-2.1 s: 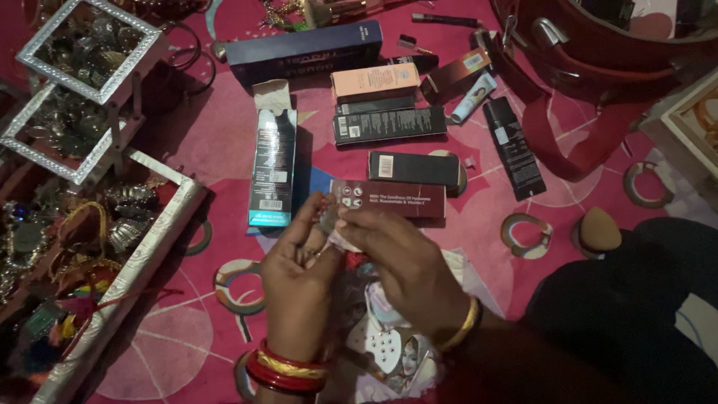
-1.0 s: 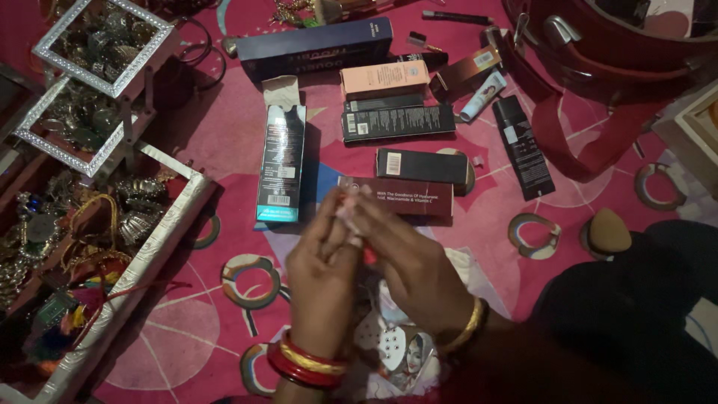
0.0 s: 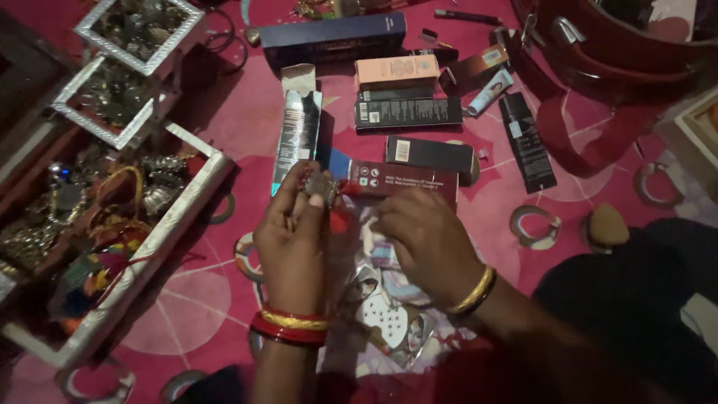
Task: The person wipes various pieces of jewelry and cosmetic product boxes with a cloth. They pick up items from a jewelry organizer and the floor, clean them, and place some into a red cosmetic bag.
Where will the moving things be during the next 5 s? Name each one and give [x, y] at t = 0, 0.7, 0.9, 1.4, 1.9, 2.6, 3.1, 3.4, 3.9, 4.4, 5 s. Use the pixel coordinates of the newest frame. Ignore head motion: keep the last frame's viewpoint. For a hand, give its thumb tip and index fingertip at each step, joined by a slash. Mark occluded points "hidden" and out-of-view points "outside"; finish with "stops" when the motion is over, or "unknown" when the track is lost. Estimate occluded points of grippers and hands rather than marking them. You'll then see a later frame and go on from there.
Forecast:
white cloth with purple and blue stripes: [390, 264] [407, 229] [407, 229] [407, 229] [407, 229] [407, 229] [419, 251] [500, 231] [494, 227] [472, 219] [439, 209]
silver pendant with red tassel: [321, 189] [210, 231] [93, 254] [63, 257] [55, 267] [55, 267] hidden hidden hidden hidden hidden
tiny pink hair clip: [484, 154] [484, 154] hidden hidden hidden hidden hidden hidden hidden [527, 158] [452, 180]
left hand: [318, 198]/[303, 165] [214, 206]/[205, 222] [80, 234]/[76, 226] [46, 257]/[33, 257] [57, 270]/[27, 271] [213, 238]/[192, 207] [406, 224]/[403, 184] [487, 173]/[490, 155] [507, 152]/[489, 142] [523, 156]/[515, 153] [434, 180]/[425, 171]
right hand: [395, 233]/[371, 213] [230, 211]/[219, 201] [127, 233]/[113, 218] [87, 237]/[68, 232] [111, 273]/[109, 259] [250, 241]/[223, 205] [456, 236]/[451, 220] [562, 181]/[555, 182] [545, 172]/[537, 165] [527, 161]/[525, 149] [464, 163]/[463, 154]

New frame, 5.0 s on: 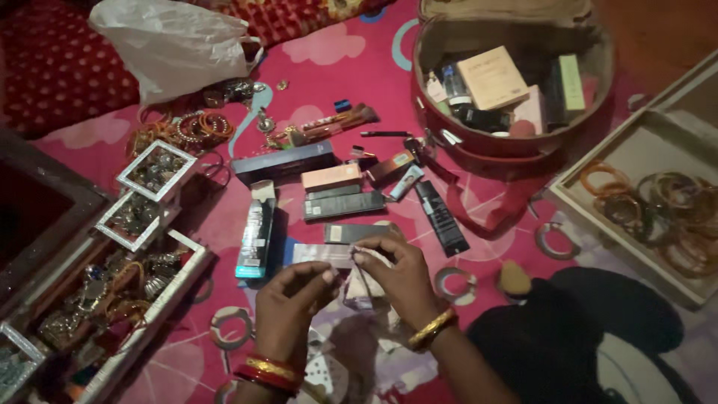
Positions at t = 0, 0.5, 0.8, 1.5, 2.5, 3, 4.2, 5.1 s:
white cloth with purple and blue stripes: [368, 294] [352, 311] [357, 317] [356, 313] [371, 317] [362, 316] [368, 308] [362, 326]
tiny pink hair clip: [340, 273] [315, 262] [318, 264] [312, 270] [315, 275] [320, 281] [322, 276] [315, 288]
left hand: [325, 275]/[326, 267] [308, 267]/[311, 260] [313, 273]/[314, 266] [304, 274]/[305, 267] [307, 278]/[310, 268] [313, 285]/[309, 277] [314, 279]/[314, 274] [315, 283]/[321, 268]
right hand: [358, 258]/[359, 251] [320, 266]/[316, 258] [322, 265]/[321, 265] [321, 275]/[317, 270] [336, 271]/[328, 264] [321, 282]/[318, 276] [336, 260]/[338, 251] [319, 291]/[313, 284]

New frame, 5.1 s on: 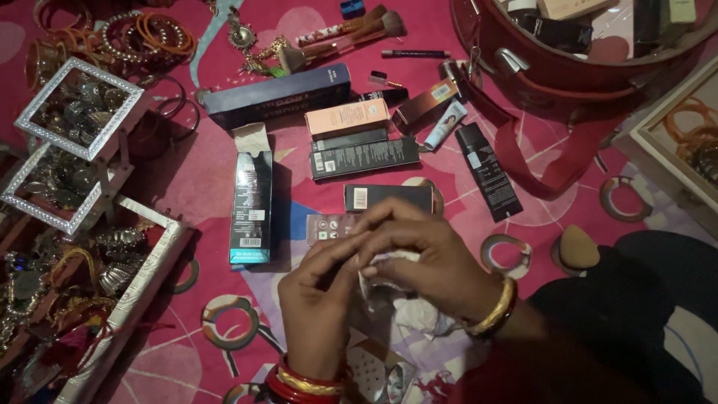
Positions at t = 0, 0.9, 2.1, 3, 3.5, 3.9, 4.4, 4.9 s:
white cloth with purple and blue stripes: [409, 301] [416, 284] [417, 298] [408, 301] [405, 299] stops
tiny pink hair clip: [359, 264] [368, 247] [369, 254] [364, 249] [359, 245] [360, 242] [345, 238] [361, 244]
left hand: [359, 258]/[364, 237] [365, 260]/[358, 236] [364, 263]/[359, 246] [357, 258]/[350, 246] [356, 256]/[349, 244] [356, 253]/[353, 239] [339, 247]/[334, 238] [356, 256]/[355, 239]
right hand: [373, 274]/[366, 267] [391, 226]/[393, 215] [384, 256]/[379, 246] [376, 252]/[364, 241] [386, 253]/[382, 238] [380, 245]/[382, 230] [377, 257]/[372, 244] [373, 244]/[363, 224]

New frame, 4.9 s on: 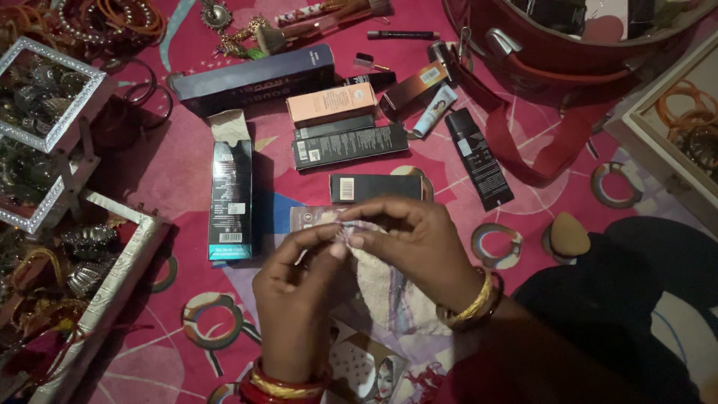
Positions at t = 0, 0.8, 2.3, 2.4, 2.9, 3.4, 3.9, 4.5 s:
white cloth with purple and blue stripes: [393, 290] [382, 293] [382, 295] [384, 292] [390, 273] [383, 274] [327, 248] [327, 248]
tiny pink hair clip: [342, 237] [339, 235] [334, 235] [335, 236] [339, 237] [334, 249] [331, 246] [168, 259]
left hand: [337, 250]/[336, 232] [338, 250]/[329, 237] [337, 243]/[320, 233] [334, 245]/[323, 232] [340, 246]/[332, 241] [329, 255]/[324, 243] [329, 254]/[317, 245] [104, 229]/[97, 229]
right hand: [355, 237]/[344, 215] [350, 239]/[339, 217] [344, 246]/[332, 222] [346, 242]/[345, 227] [371, 212]/[361, 194] [376, 234]/[356, 237] [342, 248]/[332, 231] [181, 266]/[182, 249]

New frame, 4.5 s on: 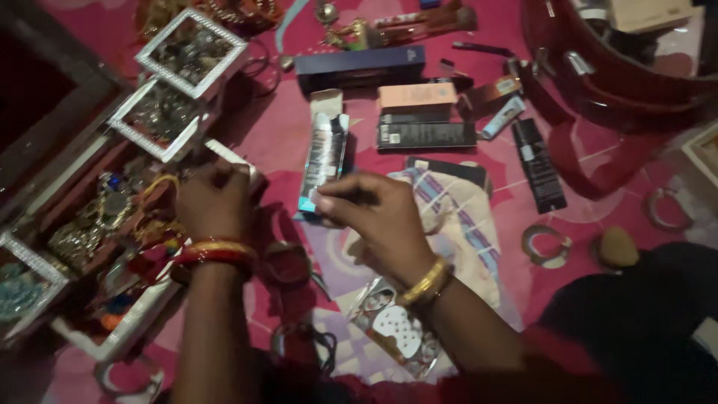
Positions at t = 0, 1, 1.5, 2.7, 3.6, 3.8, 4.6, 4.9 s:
tiny pink hair clip: [314, 196] [251, 178] [281, 178] [283, 170] [148, 164] [186, 165] [363, 171] [458, 221]
tiny orange hair clip: hidden hidden [163, 157] [260, 172] hidden hidden [315, 176] [439, 218]
left hand: [243, 170]/[235, 170] [141, 186]/[134, 175] [153, 151]/[162, 136] [242, 174]/[250, 161] [92, 180]/[100, 168] [94, 169]/[100, 162] [305, 173]/[309, 159] [435, 230]/[433, 209]
right hand: [324, 204]/[323, 192] [263, 182]/[260, 172] [292, 181]/[288, 171] [300, 173]/[289, 171] [154, 171]/[152, 164] [157, 149]/[161, 139] [374, 175]/[362, 160] [470, 230]/[464, 206]

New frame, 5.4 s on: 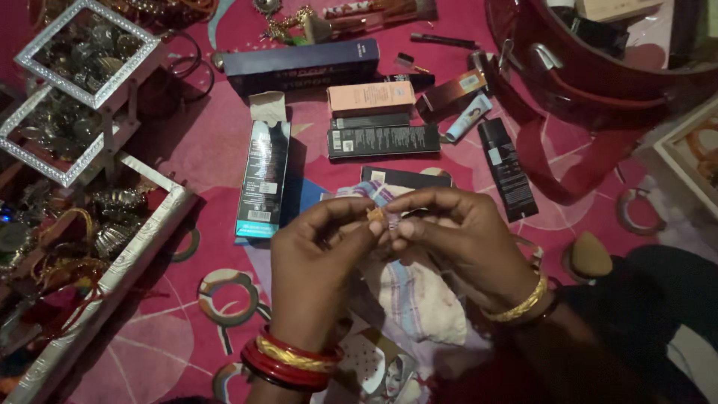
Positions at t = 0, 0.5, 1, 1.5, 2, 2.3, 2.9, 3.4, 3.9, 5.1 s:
white cloth with purple and blue stripes: [409, 281] [409, 281] [409, 281] [409, 281] [409, 281] [409, 281] [409, 281] [409, 281] [409, 281] [490, 254]
tiny pink hair clip: [393, 223] [398, 220] [402, 214] [400, 212] [398, 210] [378, 218] [115, 253] [60, 237] [11, 223] hidden
tiny orange hair clip: [376, 214] [383, 216] [386, 216] [388, 215] [385, 210] [368, 219] [94, 272] [51, 254] [15, 239] hidden
left hand: [376, 222]/[372, 205] [380, 227]/[376, 208] [377, 227]/[377, 209] [381, 228]/[380, 208] [379, 222]/[375, 199] [371, 225]/[368, 207] [89, 281]/[64, 272] [49, 299]/[26, 299] [84, 281]/[68, 281] [422, 186]/[418, 165]
right hand: [407, 225]/[391, 208] [412, 223]/[413, 217] [413, 214]/[414, 209] [412, 217]/[411, 209] [406, 221]/[400, 195] [388, 222]/[381, 201] [109, 252]/[109, 240] [9, 197]/[21, 189] [16, 213]/[7, 200] [519, 184]/[501, 176]

